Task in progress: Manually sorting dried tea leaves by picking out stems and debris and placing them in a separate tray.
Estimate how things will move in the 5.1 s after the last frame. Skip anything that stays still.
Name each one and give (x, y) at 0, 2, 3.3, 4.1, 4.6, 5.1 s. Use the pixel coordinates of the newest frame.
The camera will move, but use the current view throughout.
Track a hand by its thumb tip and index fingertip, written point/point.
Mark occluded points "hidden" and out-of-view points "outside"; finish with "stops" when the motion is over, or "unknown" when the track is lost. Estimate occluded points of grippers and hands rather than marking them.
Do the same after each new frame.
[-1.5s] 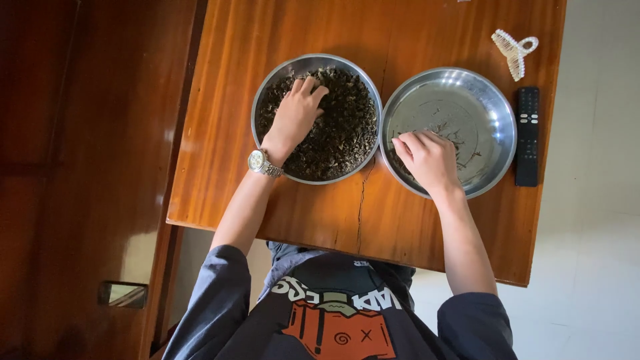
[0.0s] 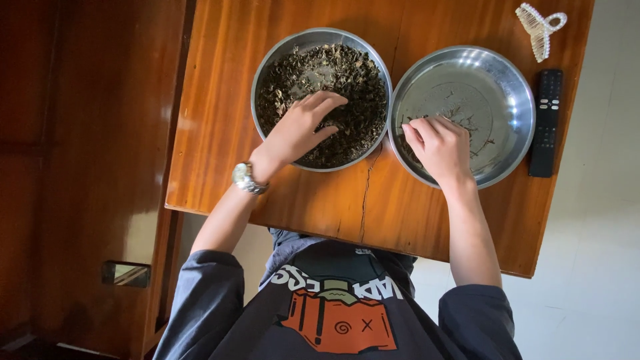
left hand: (334, 129)/(346, 102) (334, 91)/(343, 98) (337, 96)/(342, 97) (334, 100)/(341, 94) (313, 82)/(317, 81) (316, 95)/(321, 87)

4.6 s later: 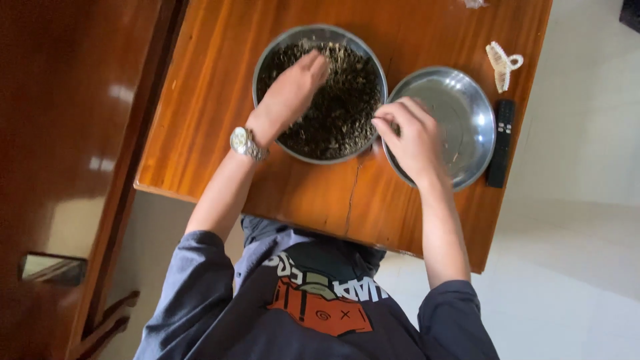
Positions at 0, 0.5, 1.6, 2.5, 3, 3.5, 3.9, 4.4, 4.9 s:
left hand: (318, 76)/(323, 75) (318, 89)/(324, 82) (322, 102)/(317, 99) (333, 100)/(327, 96) (332, 98)/(324, 96) (331, 97)/(331, 98) (331, 95)/(329, 97) (330, 99)/(336, 103) (333, 95)/(329, 94)
right hand: (375, 118)/(377, 120) (342, 91)/(342, 86) (339, 94)/(341, 96) (340, 93)/(345, 96) (341, 90)/(340, 89) (338, 87)/(336, 83) (340, 90)/(335, 86) (342, 101)/(342, 93) (346, 98)/(340, 93)

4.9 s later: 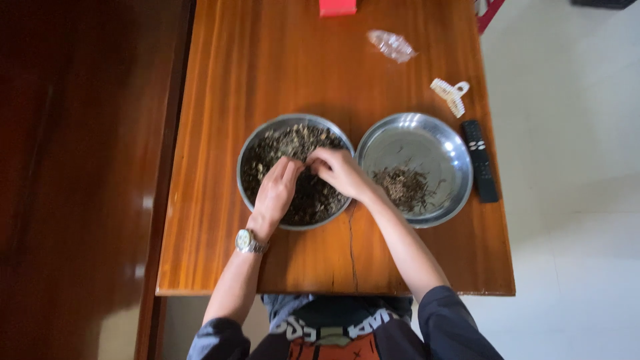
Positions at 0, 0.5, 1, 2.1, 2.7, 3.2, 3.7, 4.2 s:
small dried tea stem: (307, 166) (331, 168) (376, 181) hidden hidden hidden hidden hidden
left hand: (301, 169)/(299, 169) (317, 179)/(314, 177) (373, 183)/(372, 183) (288, 190)/(281, 171) (280, 188)/(281, 183) (285, 189)/(281, 188) (290, 196)/(289, 191) (291, 193)/(291, 190)
right hand: (313, 168)/(306, 165) (334, 172)/(330, 165) (379, 182)/(373, 176) (476, 156)/(471, 152) (475, 169)/(484, 155) (476, 171)/(485, 159) (471, 172)/(482, 159) (473, 177)/(486, 161)

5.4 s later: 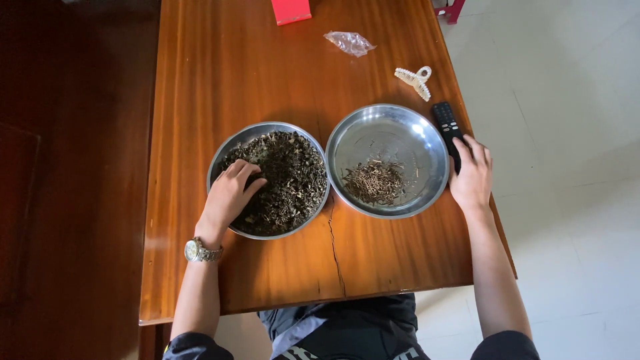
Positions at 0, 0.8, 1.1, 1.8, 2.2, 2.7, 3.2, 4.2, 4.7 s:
left hand: (264, 180)/(258, 173) (264, 182)/(254, 179) (262, 179)/(256, 175) (255, 175)/(250, 174) (238, 182)/(248, 163) (262, 179)/(249, 174) (255, 178)/(247, 180) (259, 184)/(254, 180) (262, 183)/(252, 181)
right hand: (450, 156)/(455, 140) (448, 157)/(454, 136) (446, 158)/(453, 135) (361, 156)/(358, 151) (282, 170)/(277, 162) (278, 167)/(273, 158) (279, 167)/(270, 161) (264, 168)/(272, 171) (261, 173)/(265, 180)

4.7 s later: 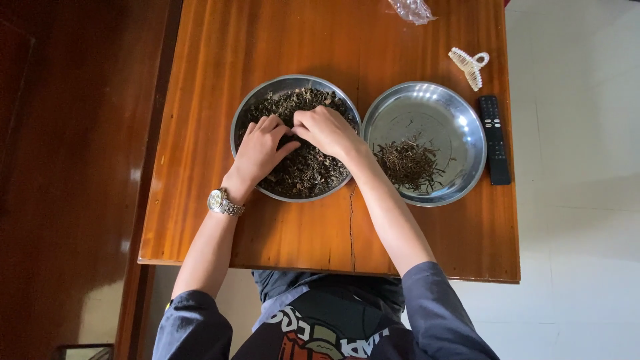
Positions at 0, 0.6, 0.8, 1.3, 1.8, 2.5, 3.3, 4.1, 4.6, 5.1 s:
small dried tea stem: hidden (290, 133) (297, 134) (397, 145) hidden hidden hidden hidden hidden hidden
left hand: (297, 141)/(286, 137) (293, 141)/(282, 140) (294, 139)/(284, 137) (293, 131)/(290, 126) (312, 170)/(299, 144) (299, 147)/(297, 138) (306, 144)/(306, 134) (326, 174)/(333, 156) (343, 186)/(352, 167) (337, 185)/(348, 172)
right hand: (299, 130)/(303, 138) (297, 134)/(300, 139) (306, 134)/(311, 141) (398, 147)/(399, 145) (399, 152)/(410, 160) (398, 152)/(405, 158) (397, 151)/(406, 157) (399, 151)/(406, 157) (399, 152)/(405, 158) (504, 136)/(508, 123)

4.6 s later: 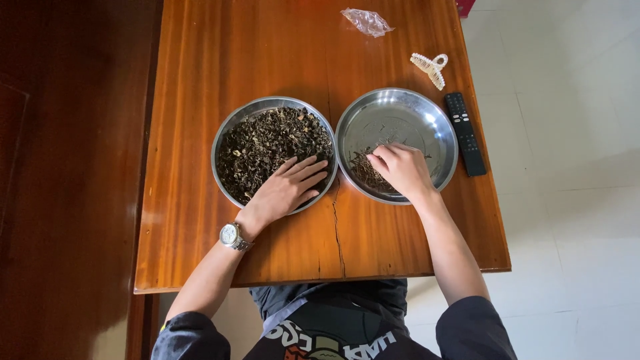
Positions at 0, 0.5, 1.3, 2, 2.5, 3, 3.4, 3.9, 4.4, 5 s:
left hand: (319, 193)/(326, 175) (315, 193)/(324, 180) (295, 166)/(274, 149) (287, 161)/(284, 152) (283, 162)/(288, 156) (283, 161)/(288, 154) (299, 169)/(282, 157) (287, 166)/(287, 158) (291, 162)/(287, 155) (292, 164)/(283, 161)
right hand: (371, 156)/(378, 160) (467, 127)/(468, 116) (458, 139)/(464, 132) (458, 138)/(467, 126) (459, 136)/(467, 126) (458, 136)/(464, 127) (458, 138)/(465, 128) (457, 139)/(465, 133) stops

